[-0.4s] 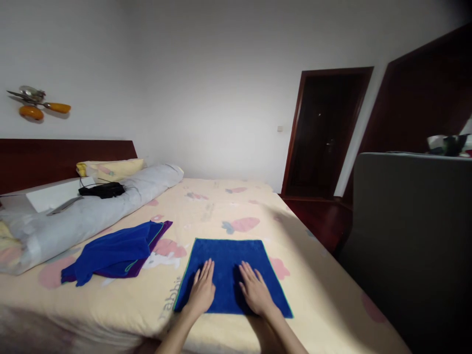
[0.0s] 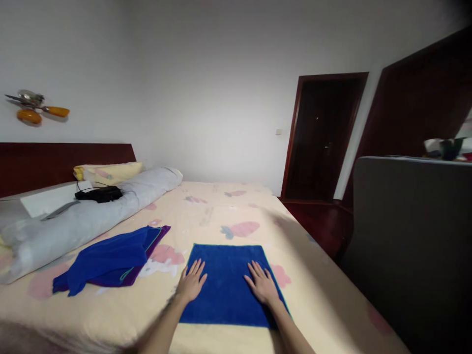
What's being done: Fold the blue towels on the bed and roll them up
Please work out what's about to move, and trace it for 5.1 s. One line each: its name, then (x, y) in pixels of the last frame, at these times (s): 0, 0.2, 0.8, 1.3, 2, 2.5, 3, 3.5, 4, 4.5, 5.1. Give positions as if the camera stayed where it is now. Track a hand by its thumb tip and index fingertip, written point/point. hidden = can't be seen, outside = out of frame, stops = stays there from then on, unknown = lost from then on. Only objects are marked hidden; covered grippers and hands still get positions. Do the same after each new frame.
blue towel with green trim: (228, 281) (228, 281) (228, 281) (228, 281) (228, 281) (231, 281) (229, 280) (230, 279) (230, 279) (229, 279) (229, 270)
left hand: (206, 275)/(204, 263) (196, 279)/(197, 266) (214, 259)/(213, 250) (207, 272)/(208, 259) (178, 322)/(188, 309) (168, 322)/(182, 317) (176, 297)/(178, 297) (174, 296)/(183, 284) (207, 317)/(213, 294) (175, 309)/(188, 299) (178, 285)/(183, 274)
right hand: (245, 276)/(249, 264) (259, 278)/(265, 266) (236, 262)/(238, 253) (248, 265)/(251, 254) (281, 327)/(270, 313) (288, 328)/(285, 328) (282, 299)/(281, 304) (286, 302)/(279, 290) (248, 325)/(242, 301) (277, 312)/(269, 298) (277, 285)/(274, 280)

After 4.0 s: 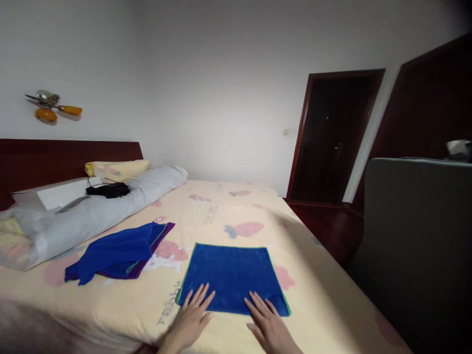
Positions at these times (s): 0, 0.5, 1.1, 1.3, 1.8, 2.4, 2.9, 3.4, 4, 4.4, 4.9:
left hand: (208, 315)/(215, 292) (178, 305)/(190, 295) (181, 281)/(186, 271) (210, 297)/(219, 279) (200, 294)/(204, 276) (180, 289)/(193, 282) (175, 298)/(183, 292) (192, 289)/(199, 274) (197, 298)/(205, 280) (177, 292)/(189, 284) (183, 274)/(187, 263)
right hand: (250, 325)/(244, 301) (280, 315)/(271, 300) (280, 288)/(277, 282) (247, 297)/(243, 280) (257, 299)/(255, 281) (280, 297)/(273, 286) (285, 311)/(281, 309) (271, 297)/(265, 281) (272, 304)/(264, 287) (283, 301)/(275, 296) (280, 281)/(276, 274)

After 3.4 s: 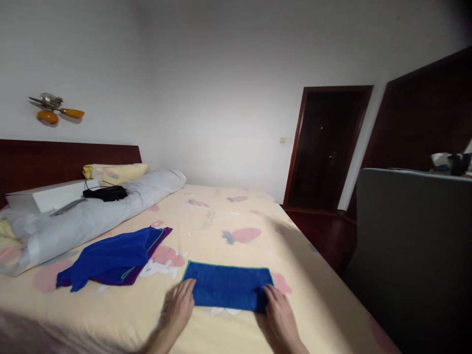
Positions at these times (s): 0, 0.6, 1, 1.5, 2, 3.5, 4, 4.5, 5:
blue towel with green trim: (229, 287) (228, 285) (228, 285) (227, 280) (228, 280) (227, 267) (225, 265) (248, 259) (262, 256)
left hand: (188, 295)/(196, 280) (194, 304)/(202, 285) (173, 298)/(186, 290) (180, 280)/(184, 268) (218, 295)/(223, 276) (209, 275)/(213, 261) (190, 273)/(194, 259) (232, 308)/(234, 300) (241, 333)/(242, 309)
right hand: (268, 303)/(262, 287) (269, 311)/(262, 293) (280, 307)/(273, 302) (277, 287)/(273, 280) (240, 296)/(235, 278) (250, 278)/(246, 262) (268, 261)/(260, 258) (258, 216)/(249, 206) (273, 209)/(263, 204)

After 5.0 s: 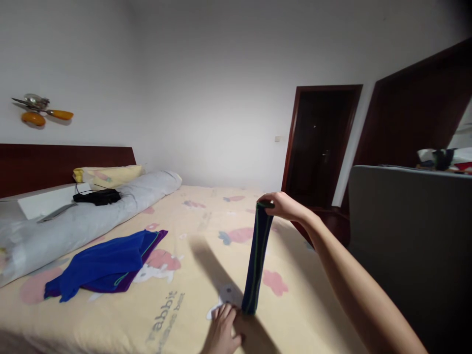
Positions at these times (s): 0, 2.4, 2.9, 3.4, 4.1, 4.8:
blue towel with green trim: (257, 258) (325, 297) stops
large royal blue towel: (109, 257) (109, 257) (110, 257) (175, 289) (224, 312) (237, 307)
left hand: (239, 336)/(239, 311) (132, 277)/(135, 273) (125, 257)/(128, 257) (219, 281)/(221, 286) (192, 284)/(192, 284) (218, 304)/(211, 303)

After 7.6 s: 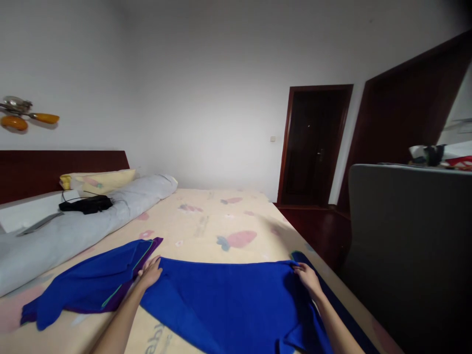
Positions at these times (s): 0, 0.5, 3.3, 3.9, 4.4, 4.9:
left hand: (157, 270)/(160, 258) (171, 270)/(168, 261) (228, 343)/(225, 313) unknown
right hand: (297, 269)/(293, 264) (281, 282)/(282, 269) (232, 333)/(233, 308) unknown

